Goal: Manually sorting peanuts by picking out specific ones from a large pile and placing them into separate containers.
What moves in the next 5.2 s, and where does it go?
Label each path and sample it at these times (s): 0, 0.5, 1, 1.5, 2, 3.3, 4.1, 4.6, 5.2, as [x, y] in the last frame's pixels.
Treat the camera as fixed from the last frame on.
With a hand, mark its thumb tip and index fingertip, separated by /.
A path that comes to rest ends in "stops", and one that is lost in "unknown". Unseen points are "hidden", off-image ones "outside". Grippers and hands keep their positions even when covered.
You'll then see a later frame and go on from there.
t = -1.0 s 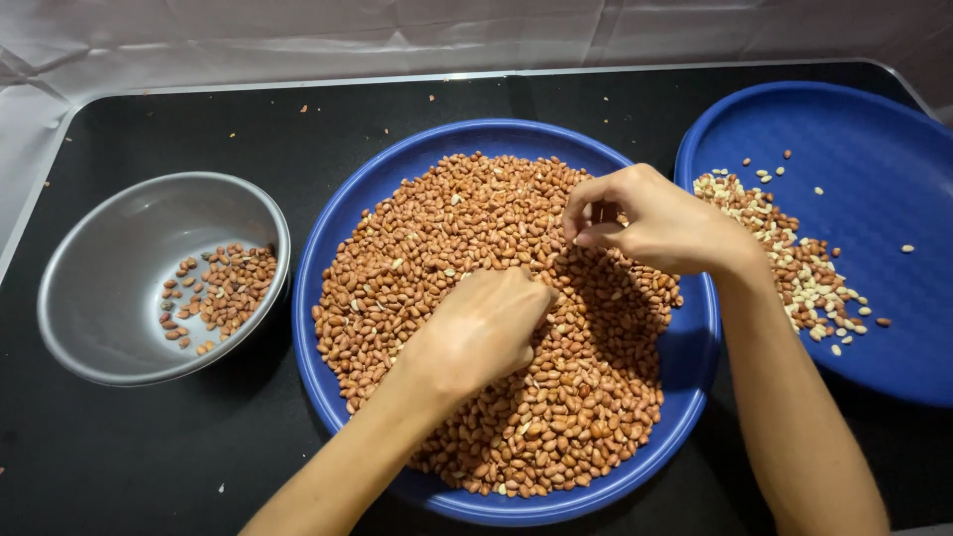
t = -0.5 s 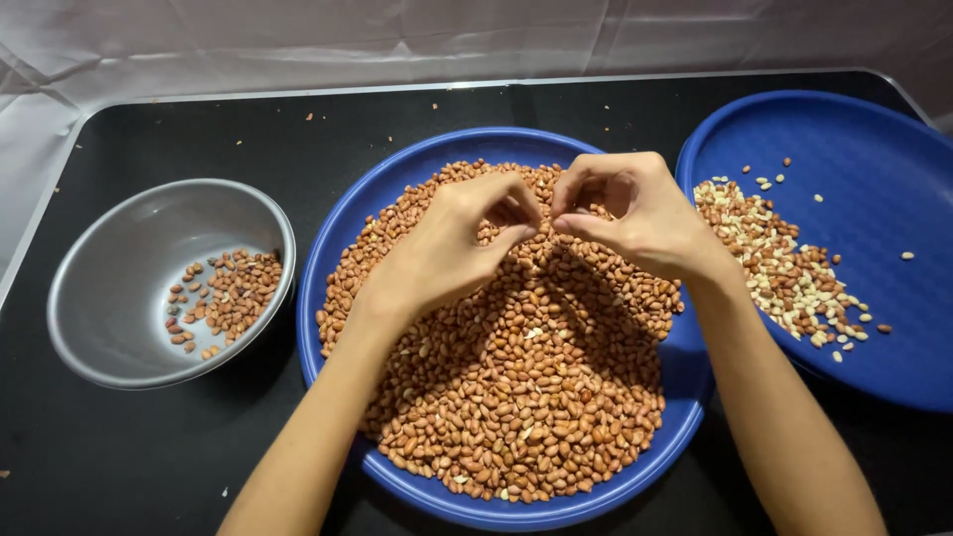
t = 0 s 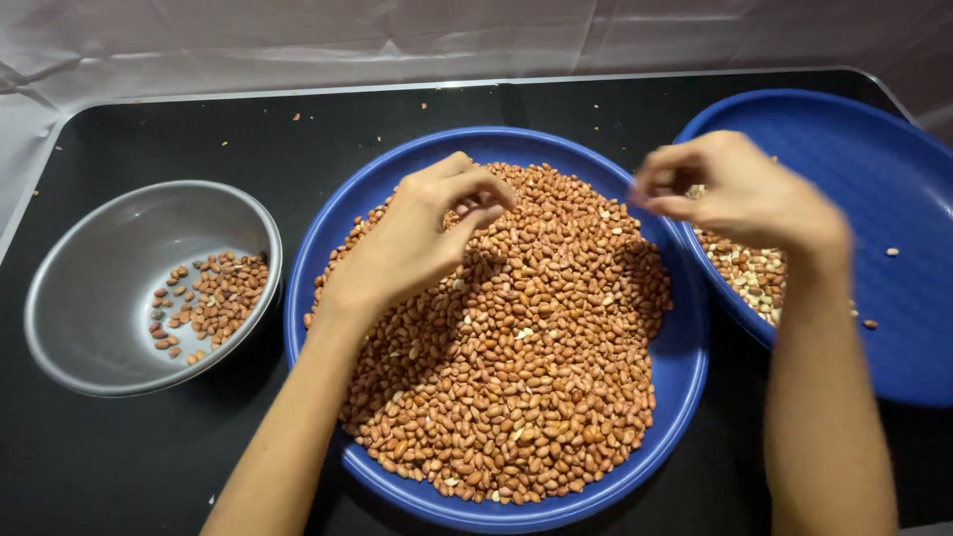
pale peanut kernel: hidden [435, 245] hidden hidden hidden [442, 226] hidden hidden hidden
left hand: [498, 209]/[512, 214] [414, 246]/[441, 261] [433, 284]/[440, 281] [447, 294]/[439, 301] [446, 277]/[441, 279] [476, 242]/[471, 254] [478, 243]/[481, 251] [471, 244]/[481, 240] [504, 264]/[454, 96]
right hand: [651, 211]/[634, 210] [607, 225]/[594, 212] [528, 311]/[531, 310] [521, 323]/[503, 322] [514, 301]/[492, 299] [562, 216]/[555, 197] [518, 263]/[502, 254] [701, 172]/[692, 159] [572, 212]/[526, 114]

